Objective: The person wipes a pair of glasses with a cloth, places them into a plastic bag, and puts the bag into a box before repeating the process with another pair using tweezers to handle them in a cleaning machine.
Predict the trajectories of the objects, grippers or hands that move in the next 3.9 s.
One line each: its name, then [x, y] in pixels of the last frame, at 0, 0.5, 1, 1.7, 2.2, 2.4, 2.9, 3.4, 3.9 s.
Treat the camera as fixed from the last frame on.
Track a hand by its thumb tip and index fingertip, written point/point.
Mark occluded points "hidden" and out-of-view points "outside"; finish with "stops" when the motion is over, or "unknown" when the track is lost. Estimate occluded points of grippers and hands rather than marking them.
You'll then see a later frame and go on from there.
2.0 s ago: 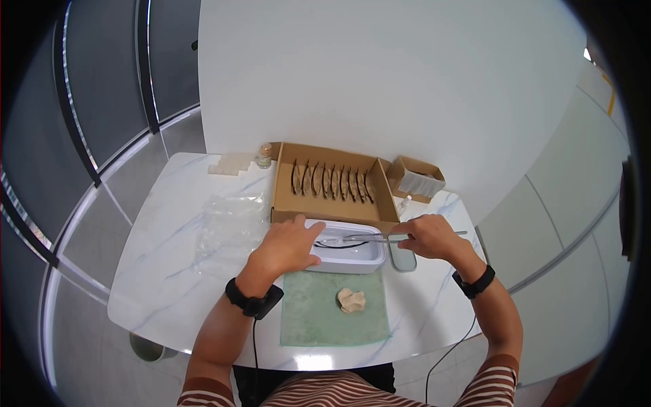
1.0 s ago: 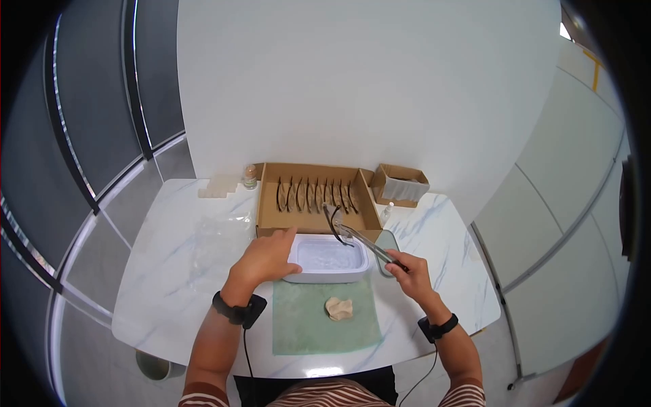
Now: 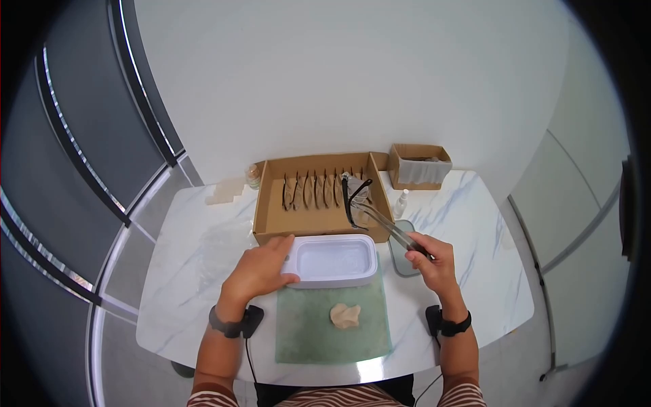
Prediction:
rimless glasses with black arms: [355, 200] [354, 201] [352, 203] hidden hidden hidden [341, 215] [321, 272] [296, 312]
long metal tweezers: [395, 231] [394, 231] [394, 232] hidden hidden hidden [388, 240] [380, 276] [358, 299]

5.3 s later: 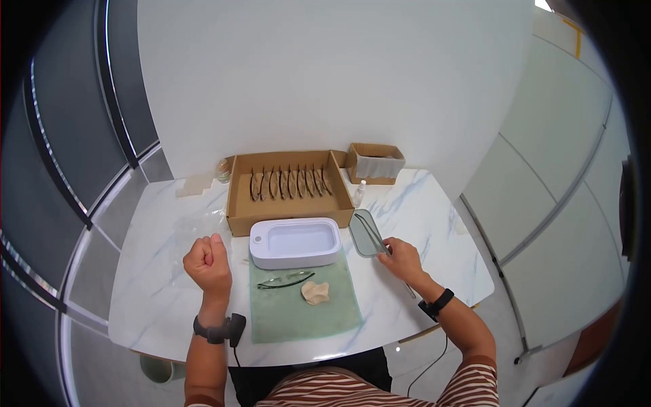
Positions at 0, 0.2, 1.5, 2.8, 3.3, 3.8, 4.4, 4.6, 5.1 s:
rimless glasses with black arms: [286, 280] [286, 280] [299, 277] [287, 299] [291, 301] [293, 295] [295, 288] [295, 295] [289, 301]
small beige wiping cloth: [315, 292] [315, 292] [329, 293] [334, 298] [328, 295] [293, 294] [338, 273] [340, 268] [288, 301]
left hand: [214, 233]/[208, 262] [220, 235]/[211, 263] [289, 293]/[289, 291] [276, 292]/[276, 297] [271, 300]/[267, 296] [291, 298]/[282, 297] [284, 303]/[278, 303] [287, 296]/[278, 300] [299, 277]/[292, 274]
right hand: [379, 256]/[385, 245] [376, 257]/[381, 245] [331, 300]/[332, 294] [338, 304]/[337, 292] [331, 304]/[329, 297] [300, 300]/[295, 296] [345, 282]/[342, 277] [345, 279]/[342, 271] [304, 306]/[287, 301]

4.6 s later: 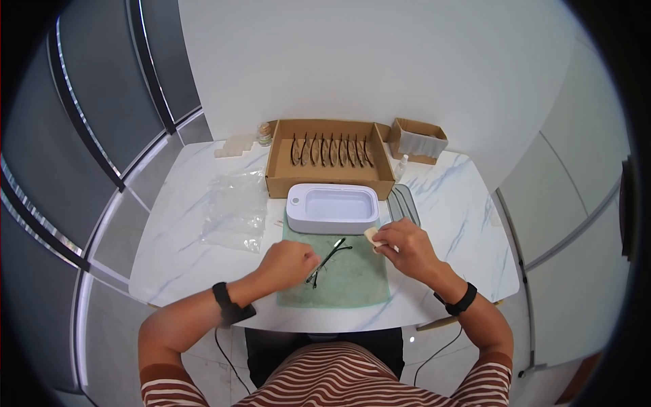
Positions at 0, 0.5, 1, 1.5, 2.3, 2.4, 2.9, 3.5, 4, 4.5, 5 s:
rimless glasses with black arms: [327, 261] [319, 269] [323, 266] [327, 258] [326, 263] [329, 262] [346, 255] [360, 253] [360, 245] [362, 241] [356, 250]
small beige wiping cloth: [375, 239] [318, 268] [307, 300] [358, 280] [366, 282] [366, 282] [366, 282] [366, 282] [357, 286] [369, 255] [355, 259]
left hand: [318, 261]/[309, 264] [332, 244]/[325, 241] [332, 247]/[323, 245] [316, 271]/[311, 269] [308, 268]/[308, 269] [309, 274]/[310, 269] [318, 268]/[318, 261] [338, 274]/[343, 270] [340, 260]/[341, 256] [345, 257]/[345, 255] [344, 260]/[344, 260]
right hand: [380, 250]/[378, 241] [335, 274]/[318, 266] [322, 308]/[308, 304] [364, 281]/[361, 276] [344, 261]/[345, 256] [351, 257]/[352, 251] [380, 241]/[379, 243] [374, 244]/[371, 243] [366, 294]/[356, 281] [377, 267]/[370, 256] [371, 266]/[360, 256]

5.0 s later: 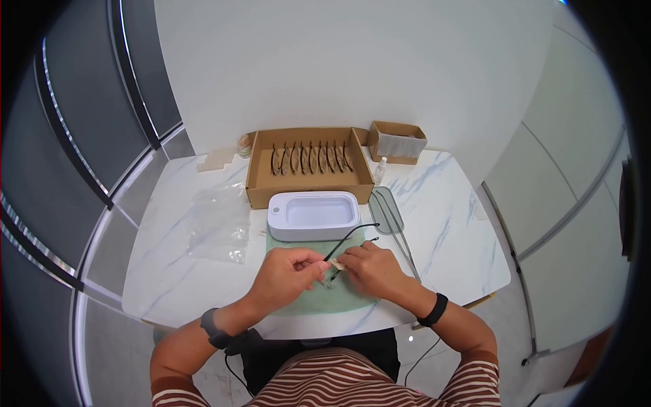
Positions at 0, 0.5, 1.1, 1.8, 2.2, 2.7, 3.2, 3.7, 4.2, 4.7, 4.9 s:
rimless glasses with black arms: [336, 255] [340, 250] [357, 245] [346, 250] [330, 263] [316, 267] [321, 259] [321, 261] [322, 268] stops
small beige wiping cloth: [339, 264] [397, 214] [350, 262] [401, 210] [366, 277] [331, 253] [309, 269] [310, 274] [353, 276] [365, 282] [353, 282]
left hand: [324, 265]/[325, 266] [322, 264]/[323, 265] [341, 266]/[337, 263] [329, 274]/[326, 266] [306, 283]/[305, 278] [297, 288]/[295, 285] [300, 287]/[297, 282] [299, 284]/[293, 283] [292, 272]/[294, 267] [294, 275]/[301, 271] [299, 275]/[303, 271]
right hand: [355, 270]/[343, 261] [404, 223]/[399, 211] [355, 260]/[345, 252] [416, 208]/[413, 194] [370, 277]/[369, 271] [349, 277]/[331, 260] [332, 289]/[308, 269] [334, 291]/[311, 275] [359, 286]/[354, 277] [368, 284]/[358, 248] [358, 286]/[343, 254]

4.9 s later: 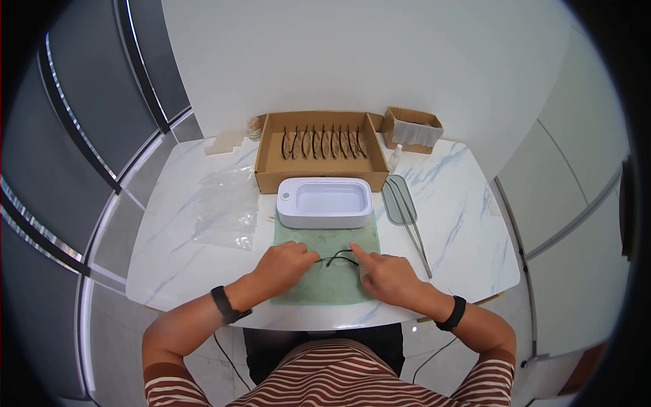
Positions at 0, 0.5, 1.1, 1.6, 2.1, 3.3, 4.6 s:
rimless glasses with black arms: [337, 259] [331, 259] [328, 244] [334, 253] [329, 234] [323, 226] [318, 179]
small beige wiping cloth: [363, 274] [369, 256] [378, 231] [343, 231] [319, 273] [321, 273] [339, 271]
left hand: [307, 264]/[311, 261] [314, 257]/[314, 250] [324, 254]/[322, 259] [336, 261]/[337, 270] [328, 241]/[336, 245] [323, 233]/[330, 240] [300, 186]/[301, 193]
right hand: [368, 278]/[354, 244] [359, 280]/[340, 251] [380, 242]/[383, 226] [355, 245]/[346, 231] [339, 288]/[320, 282] [342, 287]/[325, 283] [347, 144]/[347, 152]

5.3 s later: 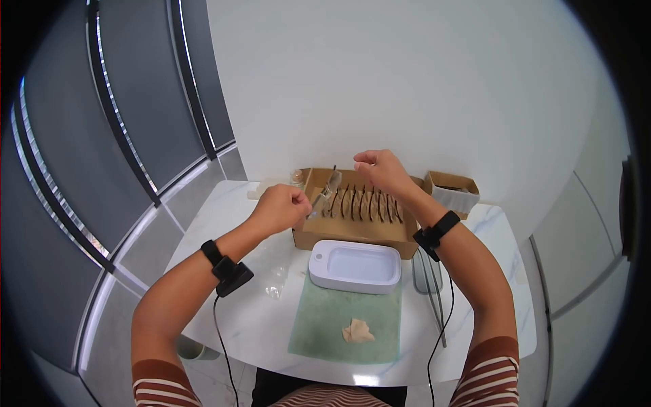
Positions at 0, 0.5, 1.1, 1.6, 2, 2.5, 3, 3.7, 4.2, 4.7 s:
rimless glasses with black arms: [325, 192] hidden hidden hidden hidden [312, 201] stops
left hand: [309, 208]/[305, 213] [315, 193]/[310, 192] [316, 197]/[315, 198] [315, 190]/[311, 191] [332, 203]/[308, 218] [283, 244]/[267, 258] [289, 256]/[275, 269] [298, 258]/[288, 272] [226, 245]/[218, 248] [229, 255]/[228, 257]
right hand: [354, 166]/[355, 167] [325, 232]/[326, 231] [328, 246]/[327, 239] [337, 234]/[338, 232] [413, 199]/[409, 207] [432, 250]/[445, 267] [434, 258]/[445, 272] [415, 257]/[430, 270] [291, 286]/[291, 278] [279, 277]/[281, 276]

